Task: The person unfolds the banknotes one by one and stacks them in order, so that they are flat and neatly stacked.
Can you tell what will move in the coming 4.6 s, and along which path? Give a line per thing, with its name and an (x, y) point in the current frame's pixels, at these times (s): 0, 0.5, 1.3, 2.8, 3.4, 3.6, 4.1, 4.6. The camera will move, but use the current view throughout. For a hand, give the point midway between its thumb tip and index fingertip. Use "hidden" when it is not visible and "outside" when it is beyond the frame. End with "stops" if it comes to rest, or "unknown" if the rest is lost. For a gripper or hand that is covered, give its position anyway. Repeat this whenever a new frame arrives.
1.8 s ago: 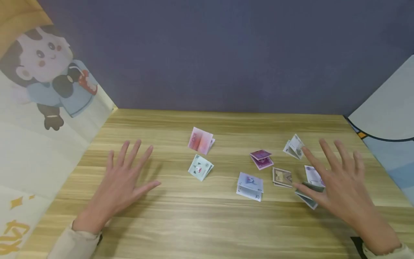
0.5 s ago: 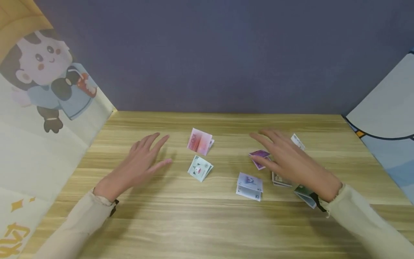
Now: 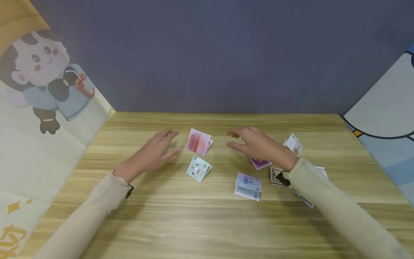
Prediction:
pink 100 banknote: (199, 142) (199, 142) (198, 147) (200, 143) (211, 135) (216, 141) (224, 184) (224, 189)
left hand: (180, 141) (188, 143) (193, 148) (196, 143) (203, 137) (206, 145) (214, 178) (214, 187)
right hand: (228, 139) (211, 134) (211, 147) (206, 140) (220, 130) (222, 136) (224, 170) (232, 174)

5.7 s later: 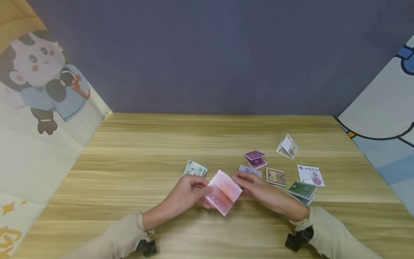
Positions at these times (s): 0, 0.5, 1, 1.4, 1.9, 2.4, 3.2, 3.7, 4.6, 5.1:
pink 100 banknote: (223, 192) (225, 183) (224, 184) (227, 187) (226, 189) (227, 195) (231, 204) stops
left hand: (214, 193) (222, 185) (222, 186) (215, 187) (209, 190) (204, 194) (207, 210) stops
right hand: (233, 180) (229, 173) (228, 175) (241, 177) (248, 186) (250, 193) (249, 197) (252, 195) (249, 199) (257, 180)

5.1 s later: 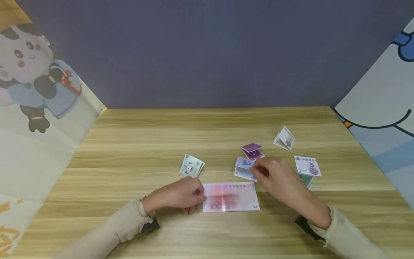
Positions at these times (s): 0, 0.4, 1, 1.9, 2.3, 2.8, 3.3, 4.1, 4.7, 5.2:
blue 10 banknote: (245, 169) (245, 169) (248, 172) (248, 162) (235, 174) (217, 169) (215, 163) (217, 178) (222, 183) (226, 181)
left hand: (204, 205) (204, 205) (205, 206) (209, 182) (221, 164) (218, 171) (216, 166) (211, 167) (219, 172) (216, 165)
right hand: (254, 173) (257, 162) (255, 169) (256, 160) (241, 168) (229, 165) (231, 169) (233, 175) (232, 178) (237, 176)

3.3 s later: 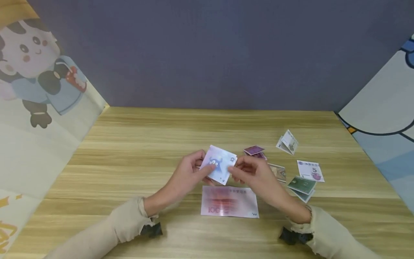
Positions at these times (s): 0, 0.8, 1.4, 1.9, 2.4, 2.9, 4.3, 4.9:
blue 10 banknote: (219, 165) (220, 177) (223, 184) (227, 182) (229, 183) (231, 190) (233, 198) (234, 194)
left hand: (217, 168) (213, 168) (221, 174) (218, 167) (211, 177) (209, 186) (210, 198) (212, 192)
right hand: (233, 171) (235, 177) (234, 180) (239, 178) (250, 181) (254, 189) (258, 196) (259, 191)

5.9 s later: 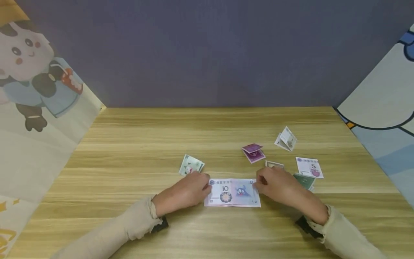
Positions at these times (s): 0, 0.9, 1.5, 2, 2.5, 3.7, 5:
light purple 5 banknote: (309, 168) (309, 168) (307, 169) (305, 171) (303, 173) (279, 159) (229, 177)
left hand: (211, 191) (211, 191) (211, 193) (212, 193) (212, 194) (217, 182) (226, 182)
right hand: (260, 188) (314, 155) unknown

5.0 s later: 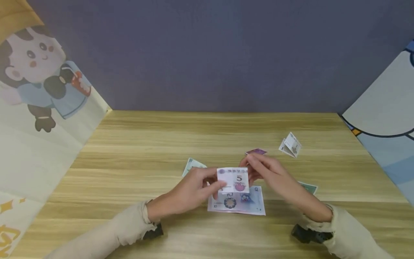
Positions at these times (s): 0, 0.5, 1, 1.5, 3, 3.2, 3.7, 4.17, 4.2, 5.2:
light purple 5 banknote: (233, 180) (233, 191) (225, 188) (224, 188) (233, 185) (234, 183) (234, 190) (236, 198) (236, 198) (236, 192)
left hand: (230, 186) (227, 194) (220, 185) (222, 189) (214, 188) (212, 189) (213, 194) (216, 201) (216, 202) (215, 196)
right hand: (245, 166) (230, 176) (227, 184) (228, 188) (254, 178) (256, 184) (255, 192) (252, 198) (252, 198) (250, 190)

